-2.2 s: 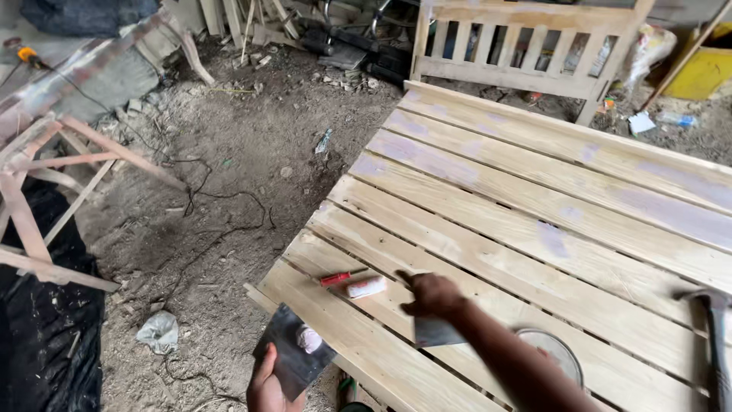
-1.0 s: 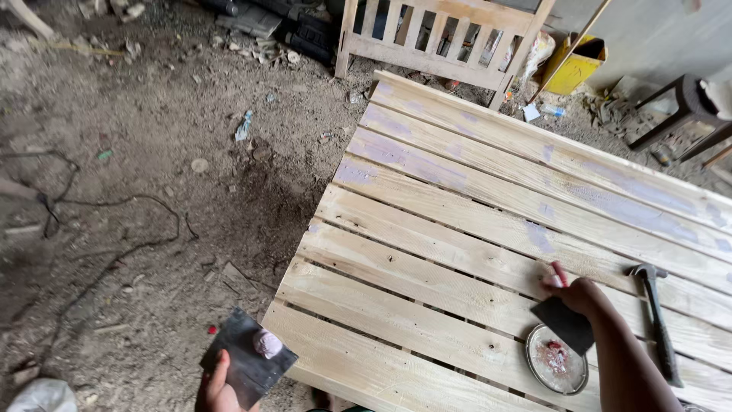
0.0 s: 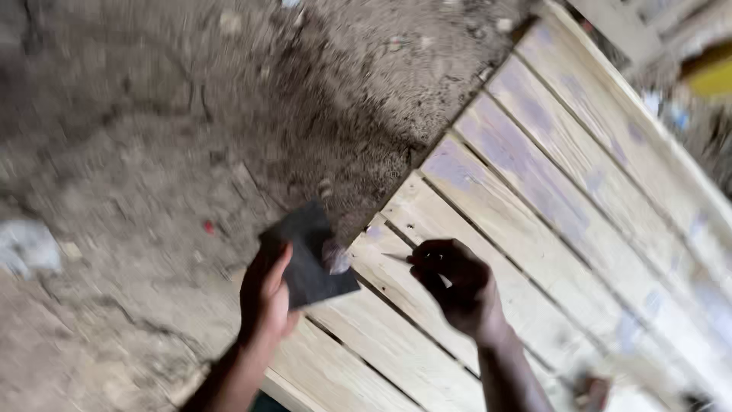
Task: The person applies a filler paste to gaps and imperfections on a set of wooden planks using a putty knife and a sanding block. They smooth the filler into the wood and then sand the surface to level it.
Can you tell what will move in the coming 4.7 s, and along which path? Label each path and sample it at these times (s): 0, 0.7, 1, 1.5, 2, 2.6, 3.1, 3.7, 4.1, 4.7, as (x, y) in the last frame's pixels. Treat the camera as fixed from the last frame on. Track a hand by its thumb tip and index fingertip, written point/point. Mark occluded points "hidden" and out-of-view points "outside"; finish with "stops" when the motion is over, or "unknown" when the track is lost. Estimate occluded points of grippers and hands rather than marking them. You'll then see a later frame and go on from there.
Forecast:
large metal plate with lump of filler: (309, 256) (291, 295) (274, 317) (260, 332) (259, 335) (324, 304) (320, 311) (206, 358) (214, 357) (284, 328)
small metal scraper blade: (412, 262) (432, 291) (444, 275) (450, 260) (440, 249) (388, 329) (404, 341) (367, 310) (377, 334) (351, 355)
left hand: (285, 245)/(290, 229) (269, 314)/(281, 316) (253, 321)/(262, 317) (240, 339)/(241, 327) (236, 340)/(242, 327) (304, 319)/(312, 309) (299, 313)/(309, 315) (181, 372)/(192, 352) (191, 370)/(198, 350) (260, 339)/(279, 343)
right hand: (423, 276)/(421, 272) (425, 305)/(418, 302) (448, 294)/(426, 290) (454, 264)/(449, 256) (440, 255)/(435, 247) (390, 333)/(377, 320) (415, 342)/(379, 343) (382, 330)/(354, 321) (386, 345)/(362, 342) (370, 364)/(336, 356)

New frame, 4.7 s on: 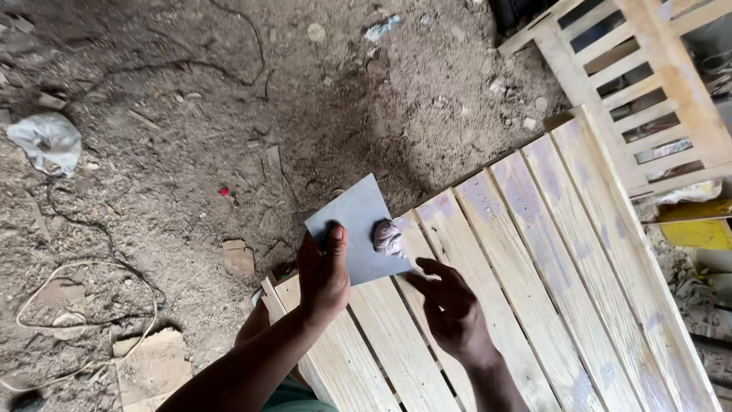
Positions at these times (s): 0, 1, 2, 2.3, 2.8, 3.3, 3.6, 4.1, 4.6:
large metal plate with lump of filler: (358, 232) (276, 222) (394, 168) (413, 166) (373, 138) (300, 202) (309, 207) (344, 187) (355, 158)
small metal scraper blade: (419, 278) (402, 242) (451, 223) (497, 200) (415, 185) (388, 179) (365, 204) (409, 226) (401, 218)
left hand: (338, 231)/(340, 249) (253, 219)/(263, 220) (372, 163)/(374, 172) (401, 157)/(395, 179) (351, 133)/(350, 143) (280, 186)/(287, 187) (289, 183)/(305, 172) (331, 167)/(333, 174) (338, 146)/(331, 172)
right hand: (431, 294)/(408, 272) (401, 257)/(379, 245) (450, 241)/(452, 208) (477, 251)/(468, 218) (413, 200)/(400, 183) (389, 194)/(375, 177) (373, 213)/(359, 200) (414, 238)/(414, 205) (392, 234)/(379, 212)

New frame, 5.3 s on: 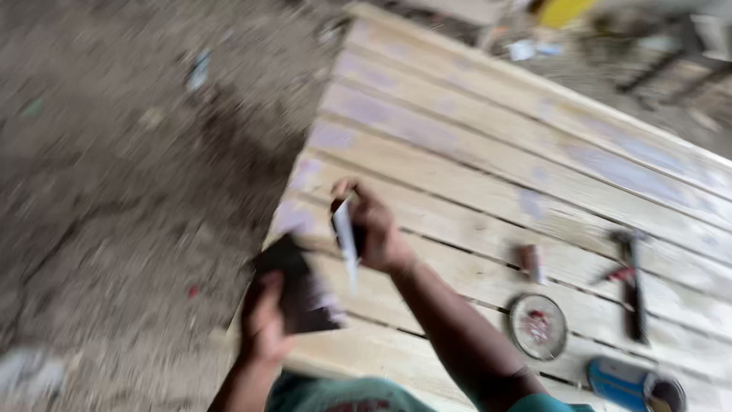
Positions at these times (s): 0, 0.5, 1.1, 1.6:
large metal plate with lump of filler: (295, 286) (273, 283) (215, 313) (225, 343)
small metal scraper blade: (347, 238) (358, 273) (335, 264) (373, 263)
left hand: (274, 276)/(283, 262) (245, 280)/(253, 273) (191, 327)/(199, 315) (200, 351)/(206, 337)
right hand: (350, 219)/(334, 200) (356, 278)/(347, 266) (337, 264)/(321, 275) (387, 280)/(369, 286)

